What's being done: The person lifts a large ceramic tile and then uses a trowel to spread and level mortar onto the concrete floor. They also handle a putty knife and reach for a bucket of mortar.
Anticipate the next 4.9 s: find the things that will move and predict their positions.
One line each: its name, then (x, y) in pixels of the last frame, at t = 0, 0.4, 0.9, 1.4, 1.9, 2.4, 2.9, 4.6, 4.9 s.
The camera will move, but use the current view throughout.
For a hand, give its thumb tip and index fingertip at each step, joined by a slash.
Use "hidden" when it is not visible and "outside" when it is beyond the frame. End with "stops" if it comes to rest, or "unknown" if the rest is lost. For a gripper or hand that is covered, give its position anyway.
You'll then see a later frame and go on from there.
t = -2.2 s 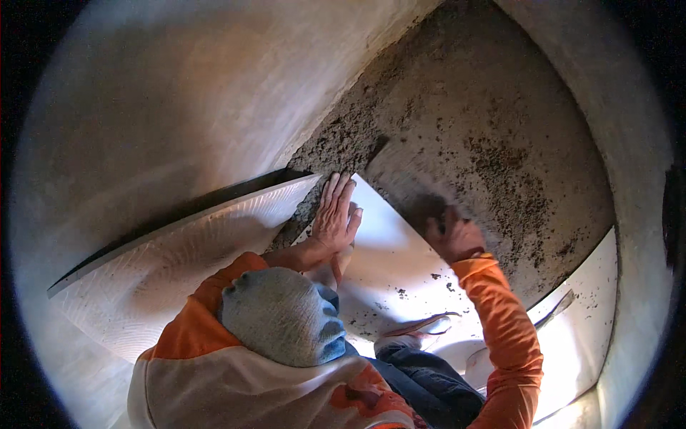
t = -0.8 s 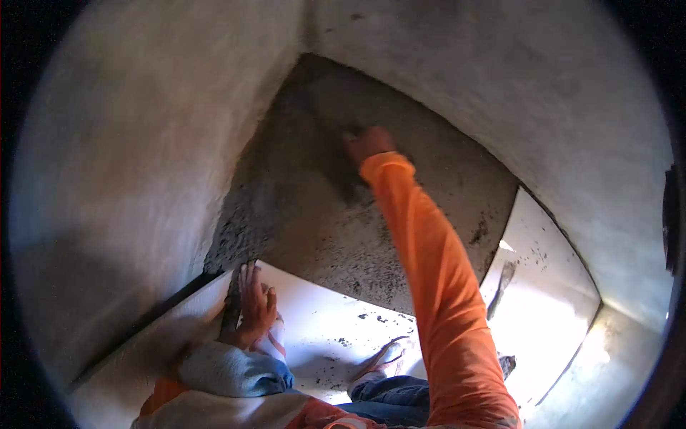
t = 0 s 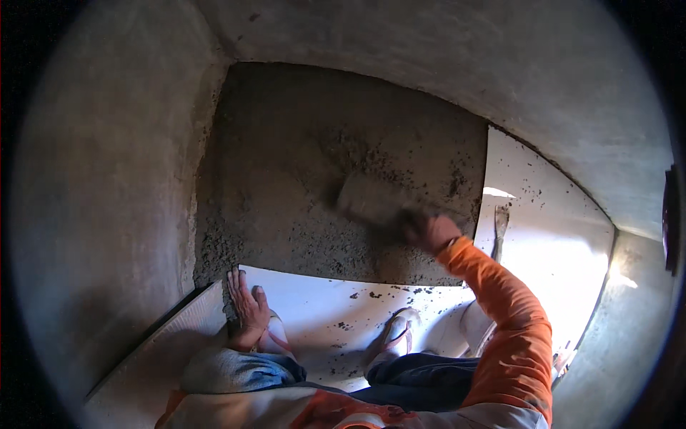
rectangular mortar trowel: (392, 208) (400, 118) (385, 152) (412, 136) (418, 151) (468, 155) (469, 161) (386, 160) (317, 143)
right hand: (408, 230)/(414, 213) (403, 133)/(420, 129) (382, 155)/(394, 166) (406, 147)/(417, 153) (409, 161)/(423, 171) (466, 159)/(470, 170) (464, 169)/(462, 183) (357, 179)/(375, 175) (308, 159)/(328, 153)

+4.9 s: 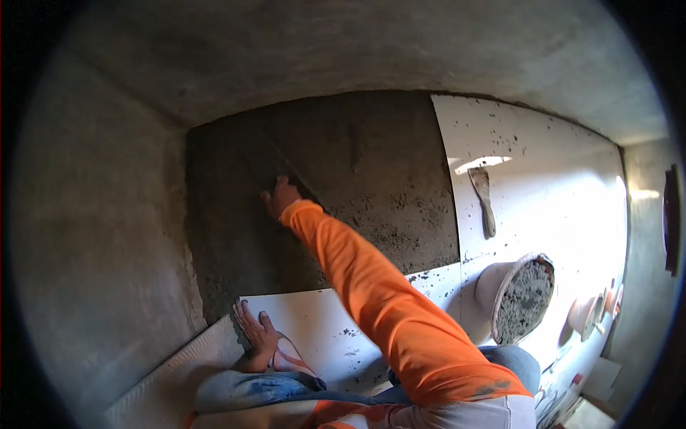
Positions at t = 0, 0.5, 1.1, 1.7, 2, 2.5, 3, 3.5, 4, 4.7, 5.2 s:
rectangular mortar trowel: (273, 175) (424, 151) (429, 153) (427, 153) (427, 134) (433, 141) (429, 144) (432, 149) (431, 171) (371, 155) (429, 153)
right hand: (269, 191)/(287, 180) (414, 158)/(435, 159) (425, 162)/(440, 164) (427, 160)/(442, 163) (424, 142)/(437, 150) (429, 149)/(442, 157) (426, 146)/(441, 160) (431, 150)/(441, 166) (429, 173)/(445, 185) (365, 167)/(371, 165) (424, 151)/(435, 160)

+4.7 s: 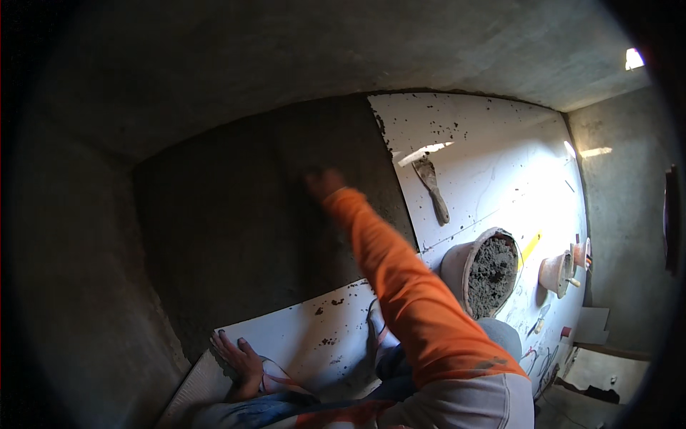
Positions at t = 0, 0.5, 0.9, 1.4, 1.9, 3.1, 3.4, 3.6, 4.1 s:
rectangular mortar trowel: (311, 163) (369, 150) (344, 161) (342, 155) (342, 145) (355, 146) (370, 141) (312, 147) (348, 149)
right hand: (307, 176)/(313, 172) (363, 149)/(376, 155) (342, 165)/(354, 161) (342, 160)/(359, 159) (337, 151)/(353, 157) (339, 159)/(348, 156) (347, 145)/(354, 150) (291, 188)/(293, 174) (324, 189)/(333, 173)

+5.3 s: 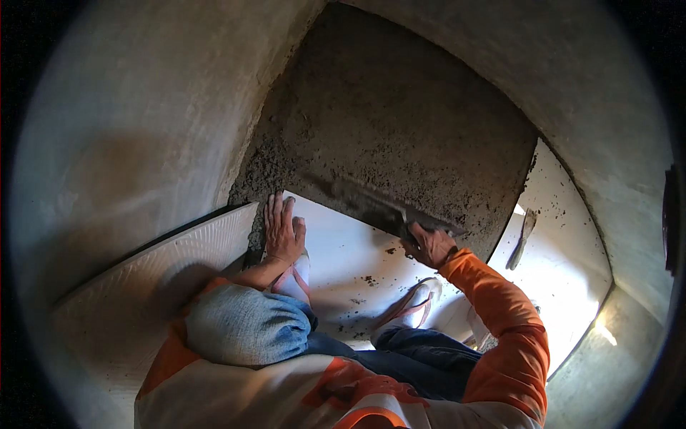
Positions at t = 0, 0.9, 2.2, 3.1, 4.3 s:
rectangular mortar trowel: (392, 208) (411, 221) (553, 226) (441, 238) (459, 208)
left hand: (300, 222)/(290, 199) (293, 221)/(283, 199) (435, 284)/(452, 276) (359, 335)/(356, 293) (374, 344)/(383, 305)
right hand: (404, 245)/(411, 231) (429, 241)/(427, 224) (560, 232)/(553, 236) (453, 259)/(456, 241) (471, 232)/(473, 220)

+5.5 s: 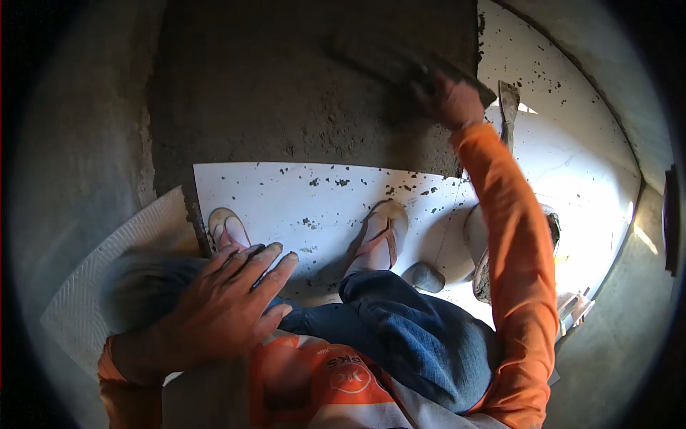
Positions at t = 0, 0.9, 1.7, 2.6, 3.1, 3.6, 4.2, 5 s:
rectangular mortar trowel: (413, 70) (355, 137) (399, 47) (290, 39) (251, 15) (230, 34) (359, 4) (432, 27)
left hand: (282, 313)/(288, 260) (280, 338)/(283, 291) (264, 332)/(264, 286) (261, 342)/(264, 295) (203, 346)/(209, 293) (184, 353)/(189, 313) (219, 347)/(218, 287) (261, 343)/(268, 287)
right hand: (415, 94)/(435, 89) (378, 149)/(392, 128) (410, 71)/(434, 75) (306, 61)/(328, 57) (247, 28)/(280, 21) (229, 42)/(266, 35) (350, 9)/(369, 20) (431, 28)/(435, 46)

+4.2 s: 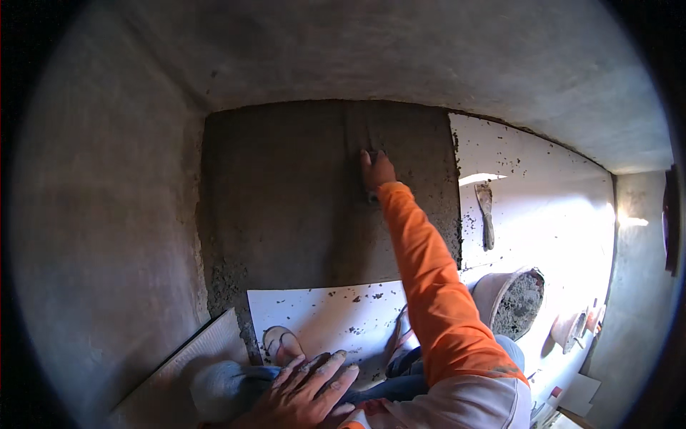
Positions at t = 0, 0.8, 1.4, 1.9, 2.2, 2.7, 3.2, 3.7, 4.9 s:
rectangular mortar trowel: (364, 145) (416, 152) (231, 182) (323, 165) (416, 159) (408, 264) (383, 243) (458, 274) (516, 211)
left hand: (351, 409)/(349, 371) (375, 400)/(375, 364) (350, 397)/(348, 365) (341, 406)/(337, 371) (348, 407)/(347, 374) (355, 421)/(364, 388) (349, 426)/(357, 390) outside/(361, 395) (221, 402)/(201, 383)
right hand: (360, 152)/(372, 157) (417, 155)/(421, 167) (238, 190)/(247, 193) (317, 174)/(327, 175) (409, 161)/(414, 172) (416, 260)/(406, 274) (377, 256)/(374, 268) (466, 279)/(461, 294) (484, 224)/(492, 218)

